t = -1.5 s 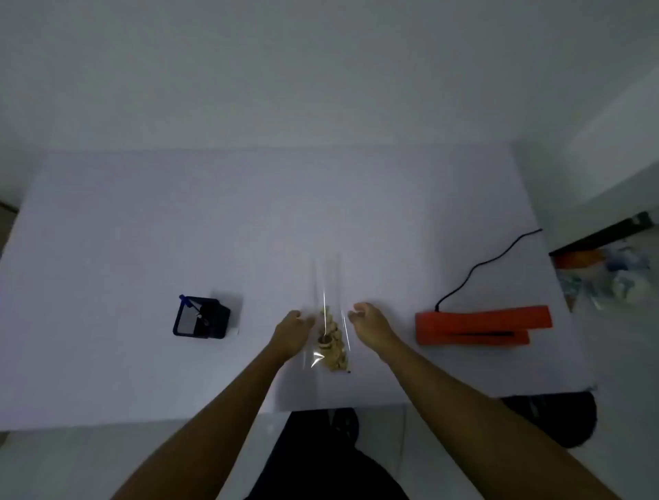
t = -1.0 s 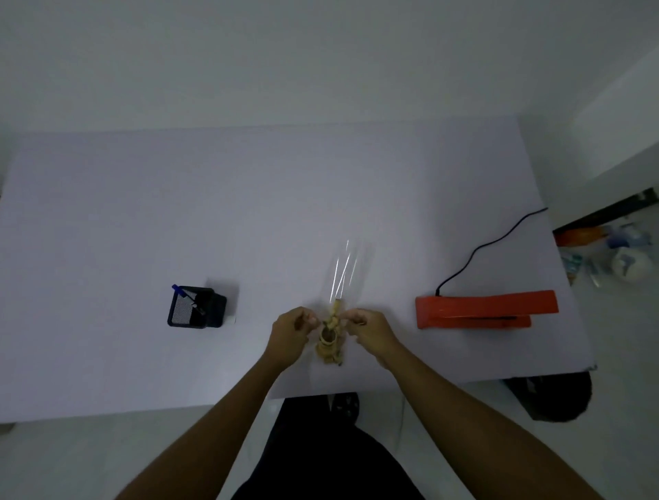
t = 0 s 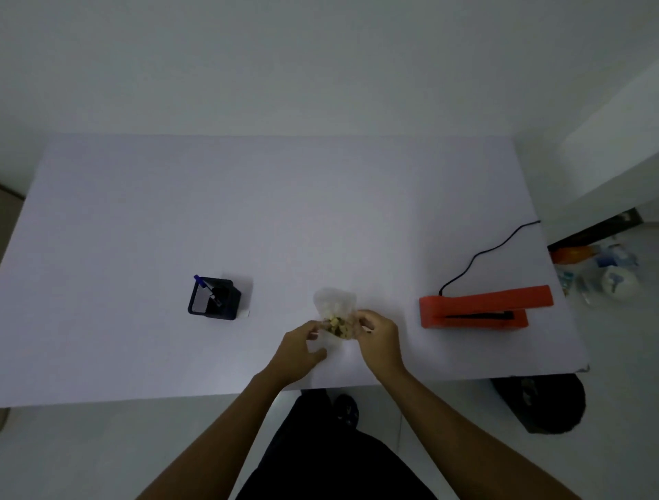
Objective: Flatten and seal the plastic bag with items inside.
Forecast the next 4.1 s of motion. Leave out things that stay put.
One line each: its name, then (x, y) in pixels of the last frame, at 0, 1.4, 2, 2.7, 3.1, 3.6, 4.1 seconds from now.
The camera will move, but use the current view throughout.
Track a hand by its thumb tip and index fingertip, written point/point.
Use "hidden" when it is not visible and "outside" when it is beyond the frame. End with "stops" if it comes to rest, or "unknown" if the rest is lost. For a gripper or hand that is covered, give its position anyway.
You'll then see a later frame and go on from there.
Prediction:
left hand: (327, 350)/(324, 330) (312, 326)/(313, 319) (310, 325)/(312, 325) (316, 338)/(317, 332) (321, 338)/(322, 333) (315, 331)/(317, 334) (313, 333)/(316, 337)
right hand: (351, 322)/(346, 320) (345, 327)/(343, 325) (353, 325)/(354, 327) (344, 344)/(345, 334) (343, 339)/(343, 335) (349, 334)/(351, 339) (351, 332)/(349, 333)

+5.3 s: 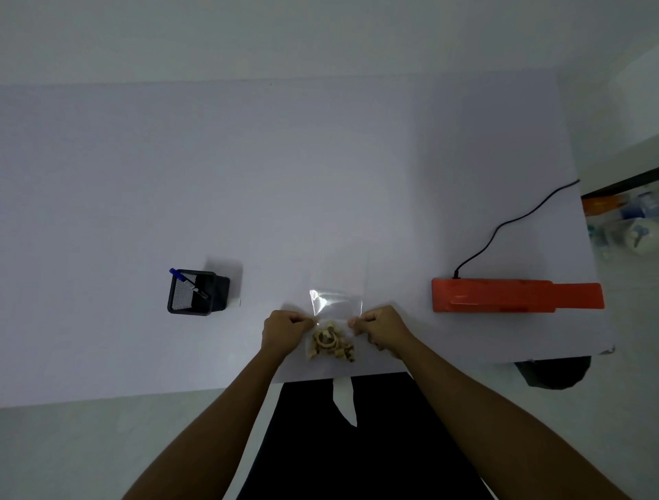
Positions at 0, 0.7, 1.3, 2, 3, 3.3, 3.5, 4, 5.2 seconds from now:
clear plastic bag with small tan items: (336, 312) (332, 314) (332, 312) (336, 301) (336, 297) (334, 299) (331, 300) (331, 300) (338, 296)
left hand: (317, 319)/(313, 327) (317, 317)/(300, 336) (319, 316)/(308, 327) (345, 334)/(338, 328) (365, 347)/(337, 327) (364, 353)/(337, 327) (364, 356)/(339, 323) (368, 363)/(339, 328) (375, 382)/(355, 321)
right hand: (349, 321)/(356, 333) (348, 321)/(361, 335) (343, 300)/(342, 311) (339, 291)/(325, 305) (358, 215)/(339, 230) (345, 240)/(324, 255) (322, 279)/(305, 299) (329, 221)/(313, 241) (361, 213)/(341, 231)

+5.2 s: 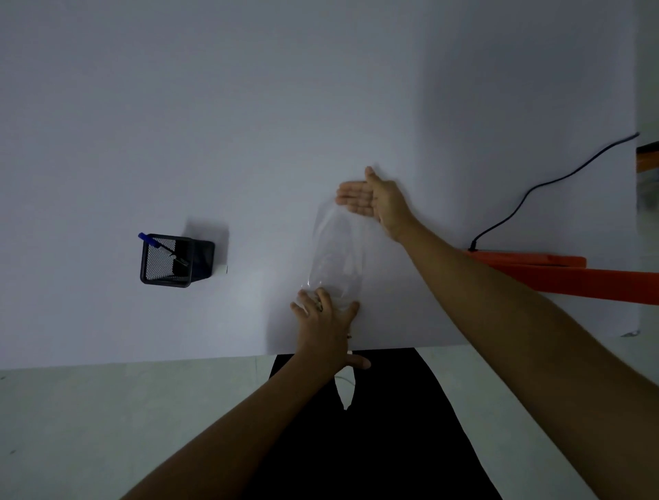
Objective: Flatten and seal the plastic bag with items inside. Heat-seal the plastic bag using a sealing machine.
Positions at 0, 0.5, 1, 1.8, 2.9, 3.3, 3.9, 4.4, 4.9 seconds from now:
clear plastic bag with small tan items: (336, 268) (334, 276) (329, 276) (334, 269) (332, 276) (335, 274) (335, 272) (410, 286) (563, 372)
left hand: (372, 364)/(354, 296) (374, 365)/(353, 297) (369, 368)/(350, 300) (370, 371)/(352, 298) (344, 222)/(310, 206) (337, 219)/(326, 230) (324, 229)/(327, 235) (381, 259)/(393, 270) (546, 333)/(551, 340)
right hand: (366, 170)/(342, 192) (335, 231)/(310, 257) (333, 208)/(310, 234) (351, 257)/(327, 280) (371, 185)/(347, 202) (371, 185)/(347, 201) (401, 232)/(363, 246) (447, 279)/(432, 290) (628, 354)/(601, 371)

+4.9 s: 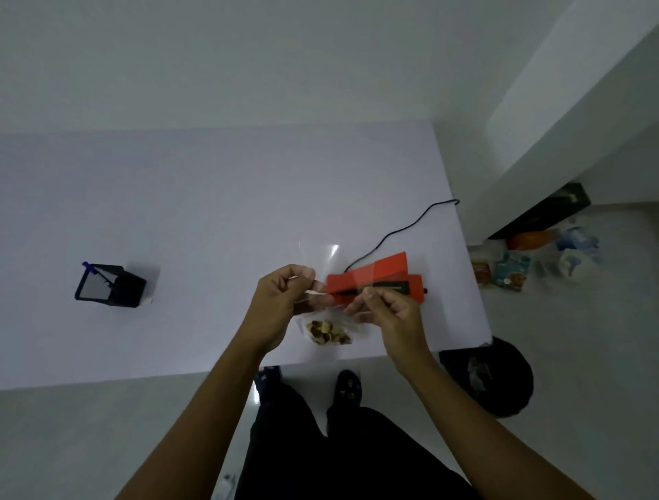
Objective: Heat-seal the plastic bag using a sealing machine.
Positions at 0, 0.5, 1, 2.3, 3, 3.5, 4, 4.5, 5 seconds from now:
clear plastic bag with small tan items: (329, 304) (411, 331) (409, 343) (374, 332) stops
left hand: (308, 274)/(317, 282) (407, 295)/(406, 308) (406, 310)/(409, 319) (361, 309)/(368, 316) (352, 307)/(360, 314) (355, 310)/(362, 317) stops
right hand: (368, 289)/(356, 304) (452, 315)/(438, 328) (440, 323)/(429, 336) (390, 309)/(386, 317) (389, 312)/(385, 319) (390, 312)/(387, 318) (391, 309)/(388, 315) (391, 310)/(388, 314) (419, 275)/(417, 293)

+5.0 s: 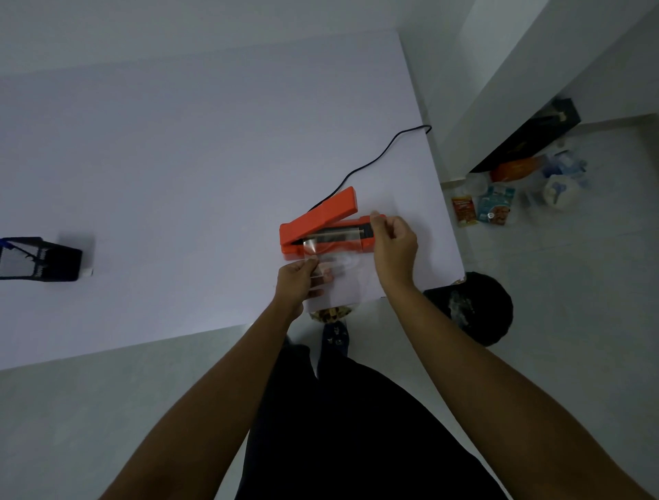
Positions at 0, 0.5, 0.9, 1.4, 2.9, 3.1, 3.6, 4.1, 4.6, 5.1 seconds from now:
right hand: (376, 214)/(375, 234) (345, 191)/(359, 197) (368, 198)/(379, 206) (380, 209)/(387, 220) (380, 222)/(381, 238) (380, 221)/(382, 239) (379, 222)/(381, 240) (381, 211)/(384, 233) (312, 208)/(295, 192) (388, 233)/(384, 222)

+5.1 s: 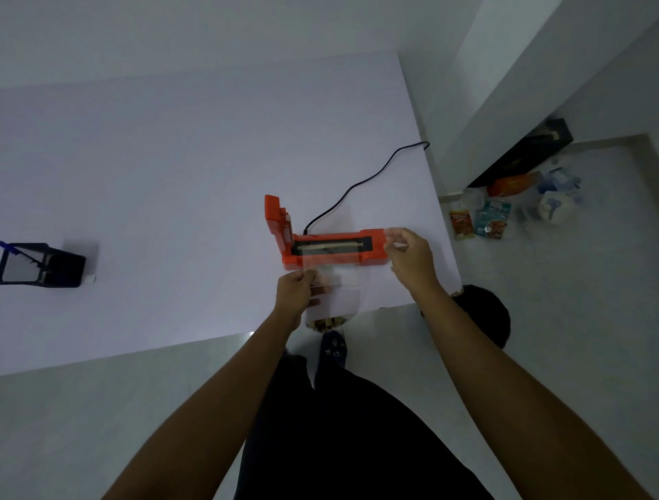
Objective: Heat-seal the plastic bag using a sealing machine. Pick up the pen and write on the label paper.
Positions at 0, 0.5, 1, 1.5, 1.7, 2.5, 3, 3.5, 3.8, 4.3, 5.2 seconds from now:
clear plastic bag with small tan items: (332, 289) (332, 292) (334, 293) (344, 278) (348, 275) (309, 277) (166, 308) (111, 259) (143, 239) (166, 266) (166, 266)
left hand: (312, 272)/(320, 277) (312, 265)/(318, 266) (313, 254)/(319, 255) (341, 234)/(347, 228) (336, 239)/(346, 236) (279, 257)/(289, 254) (117, 275)/(130, 274) (71, 227)/(81, 226) (107, 206)/(109, 206) (136, 245)/(131, 253) outside
right hand: (388, 245)/(383, 234) (372, 254)/(384, 228) (372, 254)/(384, 228) (371, 255)/(381, 233) (388, 239)/(378, 243) (334, 256)/(329, 256) (183, 274)/(176, 276) (135, 221)/(127, 218) (160, 182)/(164, 175) (184, 244)/(187, 240) (79, 233)/(77, 235)

